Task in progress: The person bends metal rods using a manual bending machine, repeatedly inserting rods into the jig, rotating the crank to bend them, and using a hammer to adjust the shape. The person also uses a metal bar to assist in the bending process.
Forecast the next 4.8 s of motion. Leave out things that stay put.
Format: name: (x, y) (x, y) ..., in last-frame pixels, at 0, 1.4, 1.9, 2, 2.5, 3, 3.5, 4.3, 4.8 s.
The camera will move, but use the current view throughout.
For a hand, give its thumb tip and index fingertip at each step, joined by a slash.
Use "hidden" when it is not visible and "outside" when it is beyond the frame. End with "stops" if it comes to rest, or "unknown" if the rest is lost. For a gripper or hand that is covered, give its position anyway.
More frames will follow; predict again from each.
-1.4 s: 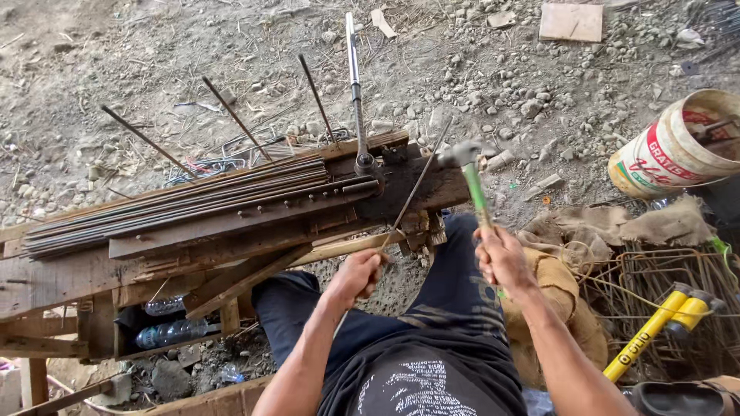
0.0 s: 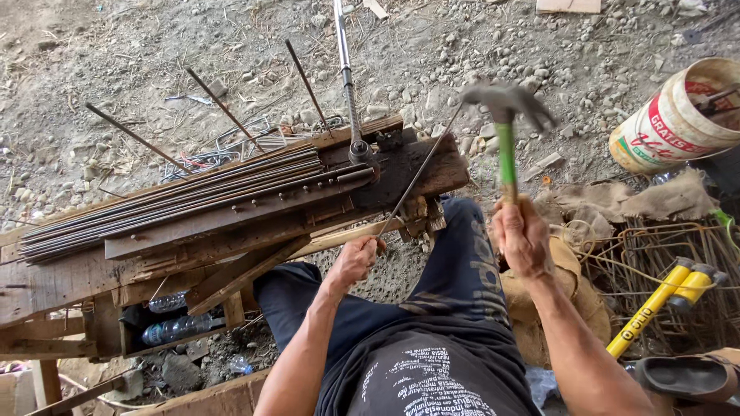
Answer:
green-handled claw hammer: (508, 171) (471, 170) (489, 161) (502, 160) (504, 166) (493, 174) (499, 195) (509, 163) (471, 178)
thin steel rod: (391, 217) (379, 245) (365, 248) (364, 250) (361, 245) (388, 236) (412, 229) (423, 171) (422, 175)
left hand: (374, 242)/(385, 246) (370, 267)/(372, 264) (358, 269)/(359, 262) (357, 269)/(356, 261) (351, 263)/(350, 254) (378, 267)/(380, 252) (410, 242)/(417, 237) (400, 238)/(404, 227) (400, 237)/(402, 228)
right hand: (507, 206)/(493, 215) (484, 196)/(480, 214) (495, 193)/(487, 206) (499, 191)/(489, 201) (495, 201)/(488, 208) (498, 204)/(489, 219) (504, 221)/(494, 235) (514, 203)/(498, 215) (484, 210)/(482, 230)

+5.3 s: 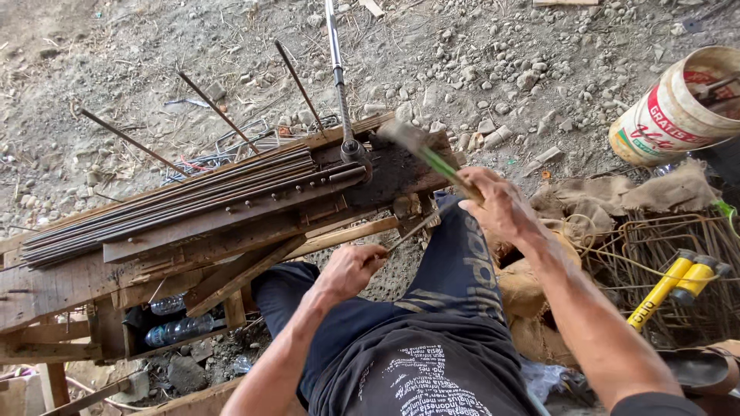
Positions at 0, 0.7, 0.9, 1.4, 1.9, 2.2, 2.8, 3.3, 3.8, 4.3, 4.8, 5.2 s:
green-handled claw hammer: (441, 165) (402, 62) (430, 9) (496, 145) (496, 161) (494, 142) (292, 201) (91, 289) (113, 279) stops
thin steel rod: (423, 223) (385, 110) (399, 114) (393, 199) (386, 220) (381, 225) (368, 256) (355, 253) (347, 280) (318, 257) (257, 198) (270, 192)
left hand: (379, 261)/(385, 254) (370, 208)/(362, 173) (406, 216)/(418, 202) (384, 247)/(393, 246) (352, 292)/(362, 297) (348, 296)/(358, 302) (334, 331)/(342, 325) (322, 347)/(330, 344) (298, 351)/(304, 353) (237, 299)/(254, 291) (167, 234)/(170, 228) (225, 209)/(213, 192)
right hand: (466, 201)/(465, 196) (405, 155)/(413, 148) (397, 90)/(411, 87) (466, 174)/(475, 180) (503, 200)/(493, 214) (489, 188)/(481, 199) (335, 225)/(329, 209) (130, 289)/(123, 274) (207, 239)/(201, 228) (469, 185)/(462, 183) (380, 162)/(382, 153) (384, 153)/(385, 150)

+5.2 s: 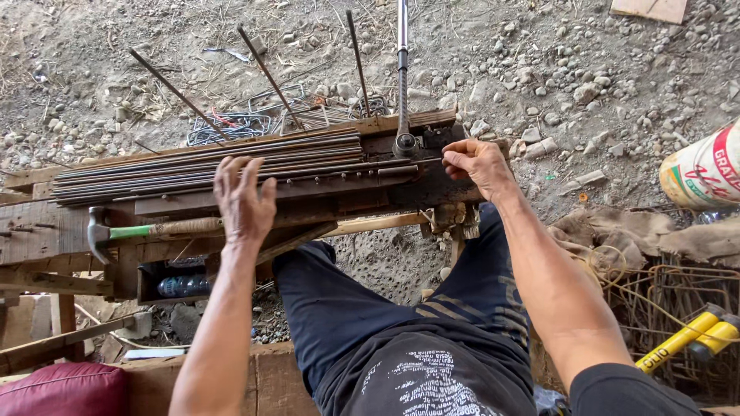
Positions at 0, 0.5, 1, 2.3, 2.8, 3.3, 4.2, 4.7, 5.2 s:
thin steel rod: (318, 172) (312, 173) (311, 172) (305, 174) (292, 176) (300, 169) (301, 169) (295, 174) (304, 170)
long metal bending lever: (402, 55) (402, 55) (402, 55) (521, 88) (534, 94) (579, 188) (577, 255) (554, 144) (398, 80)
left hand: (269, 180)/(260, 162) (300, 180)/(291, 171) (299, 180)/(291, 171) (300, 181)/(295, 174) (296, 183)/(292, 177) (299, 178)/(291, 171) (301, 178)/(293, 171) (300, 181)/(291, 173) (301, 178)/(301, 169)
right hand: (445, 153)/(445, 150) (432, 158)/(431, 159) (430, 160)/(430, 161) (532, 87)/(540, 97) (545, 105)/(553, 108) (569, 191)/(600, 207) (567, 258)/(587, 247) (468, 186)/(473, 185) (437, 158)/(441, 162)

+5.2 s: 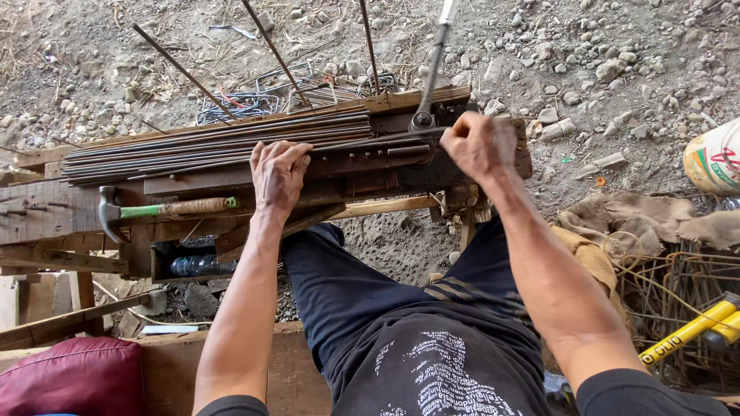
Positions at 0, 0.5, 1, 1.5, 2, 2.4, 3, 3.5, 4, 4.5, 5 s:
thin steel rod: (312, 148) (483, 50) (516, 128) (502, 144) (488, 139) (488, 139) (489, 136) (481, 134) (475, 130) (491, 137) (467, 170)
long metal bending lever: (442, 32) (442, 32) (442, 32) (442, 32) (442, 32) (442, 32) (442, 32) outside (460, 15) (536, 59) (571, 110)
left hand: (309, 157)/(310, 147) (471, 78)/(483, 53) (391, 202)/(395, 192) (294, 166)/(294, 153) (326, 172)/(325, 158) stops
right hand: (450, 136)/(453, 140) (459, 156)/(438, 140) (565, 165)/(556, 160) (529, 148)/(526, 139) (513, 140)/(511, 141) (508, 141)/(504, 139) (439, 91)/(427, 87) (423, 75)/(409, 78) (497, 52)/(487, 52) (560, 90)/(562, 86) (559, 128)/(589, 122)

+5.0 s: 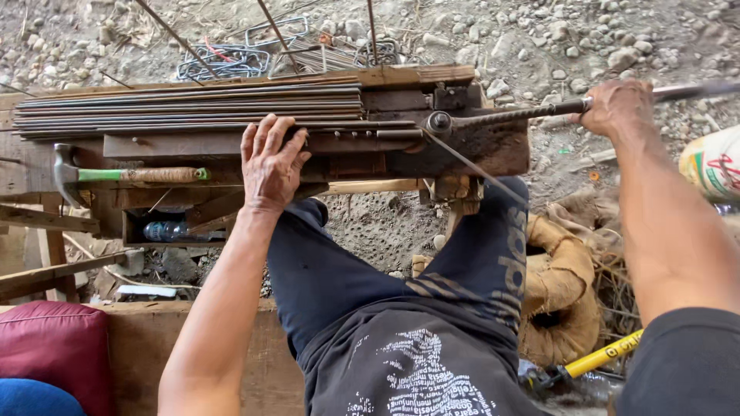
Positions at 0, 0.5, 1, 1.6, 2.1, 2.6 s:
thin steel rod: (460, 158) (445, 191) (426, 208) (420, 222) (428, 220) (439, 286)
long metal bending lever: (582, 105) (590, 161) (583, 187) (582, 202) (579, 184) (583, 177)
left hand: (309, 152)/(305, 135) (458, 293)/(466, 269) (433, 321)/(430, 335) (416, 365)/(422, 368) (441, 369)/(442, 368) (462, 407)/(472, 412)
right hand: (563, 119)/(595, 116) (636, 154)/(614, 142) (562, 190)/(595, 194) (559, 204)/(596, 211) (565, 187)/(597, 191) (568, 179)/(599, 180)

